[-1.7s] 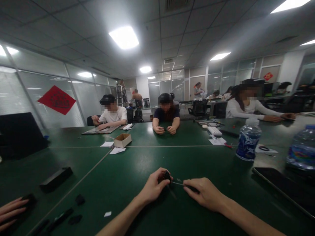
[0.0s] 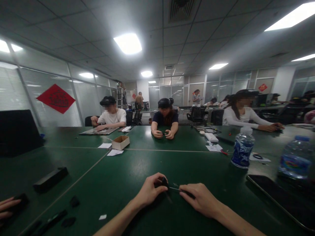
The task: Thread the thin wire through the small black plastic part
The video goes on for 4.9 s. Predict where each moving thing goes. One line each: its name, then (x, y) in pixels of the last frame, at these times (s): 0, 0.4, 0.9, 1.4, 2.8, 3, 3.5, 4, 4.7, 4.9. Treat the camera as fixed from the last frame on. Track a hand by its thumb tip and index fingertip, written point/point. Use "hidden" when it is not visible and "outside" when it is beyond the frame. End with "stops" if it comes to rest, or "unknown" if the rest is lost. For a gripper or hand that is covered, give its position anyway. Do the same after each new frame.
right hand: (181, 192)/(179, 194) (182, 192)/(178, 193) (182, 193)/(179, 195) (181, 194)/(179, 197) (183, 192)/(179, 192) (184, 189)/(179, 187) (183, 192)/(179, 192) (184, 187)/(179, 185) (183, 191)/(179, 190) (184, 187)/(179, 184)

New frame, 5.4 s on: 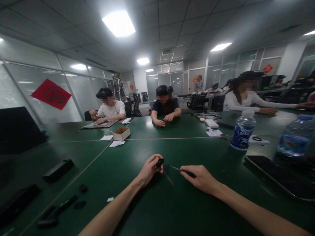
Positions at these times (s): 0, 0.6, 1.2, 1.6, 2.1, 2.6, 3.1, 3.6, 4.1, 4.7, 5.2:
small black plastic part: (160, 163) (162, 161) (165, 165) (165, 166) (165, 167) (166, 168) (166, 168) (165, 167) stops
thin metal tool with black handle: (184, 171) (182, 173) (182, 174) (182, 174) (182, 174) (182, 175) (187, 164) (182, 175) stops
left hand: (159, 158)/(162, 158) (164, 163)/(165, 163) (167, 168)/(167, 166) (168, 169)/(169, 167) (168, 168)/(170, 168) (169, 169)/(170, 170) (170, 169)/(171, 172) (167, 166)/(169, 166) (169, 167)/(170, 169) (167, 165)/(169, 166) (166, 164)/(169, 165)
right hand: (183, 173)/(179, 173) (182, 175)/(178, 176) (181, 177)/(177, 175) (181, 177)/(177, 176) (181, 178)/(177, 176) (182, 178)/(178, 175) (184, 166)/(180, 164) (182, 177)/(178, 176) stops

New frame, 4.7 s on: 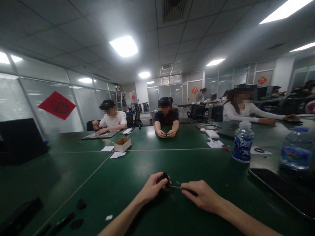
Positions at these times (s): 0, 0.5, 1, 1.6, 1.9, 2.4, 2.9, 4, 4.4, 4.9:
left hand: (169, 179)/(171, 180) (168, 178)/(171, 178) (169, 180)/(172, 180) (171, 182)/(172, 182) (170, 182)/(172, 181) (170, 184)/(172, 176) (166, 184)/(173, 179) (172, 185)/(172, 179) (169, 178)/(172, 177) (169, 179)/(171, 177)

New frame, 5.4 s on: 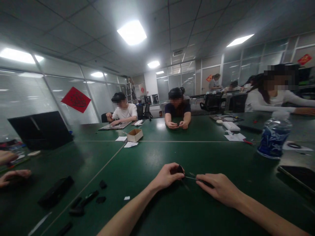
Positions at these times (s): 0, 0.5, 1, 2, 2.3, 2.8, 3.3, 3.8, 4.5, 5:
thin metal tool with black handle: (199, 180) (200, 182) (199, 179) (200, 178) (204, 170) (200, 178) (200, 178) (204, 168) (201, 179) (201, 180)
left hand: (186, 176)/(185, 173) (186, 178)/(185, 173) (185, 174)/(186, 171) (185, 171)/(186, 174) (186, 174)/(188, 176) (185, 171)/(187, 171) (186, 171)/(187, 174) (188, 177)/(189, 178) (184, 169)/(186, 170) (185, 170)/(187, 171)
right hand: (199, 182)/(196, 182) (199, 184)/(195, 184) (200, 182)/(195, 181) (201, 178)/(196, 175) (204, 169)/(199, 167) (201, 181)/(196, 179) (201, 180)/(196, 177) (203, 172)/(197, 169) (201, 182)/(195, 179) (200, 182)/(195, 179)

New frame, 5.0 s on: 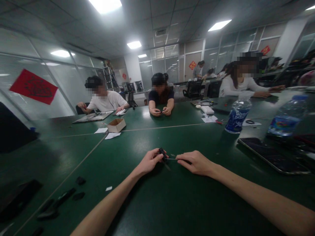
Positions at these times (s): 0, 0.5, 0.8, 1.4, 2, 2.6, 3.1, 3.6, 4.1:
left hand: (165, 154)/(167, 154) (166, 155)/(167, 156) (166, 155)/(167, 157) (165, 155)/(167, 154) (166, 157)/(164, 151) (166, 160)/(167, 155) (166, 163)/(165, 156) (165, 162)/(164, 155) (166, 160)/(167, 153)

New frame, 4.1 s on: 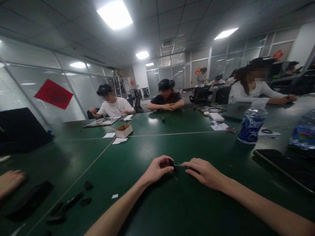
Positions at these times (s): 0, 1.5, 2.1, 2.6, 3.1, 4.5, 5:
thin metal tool with black handle: (187, 167) (187, 169) (187, 170) (191, 160) (187, 170) stops
right hand: (187, 170)/(182, 166) (188, 173)/(183, 169) (188, 173)/(183, 169) (191, 161)/(186, 157) (187, 173)/(181, 169) stops

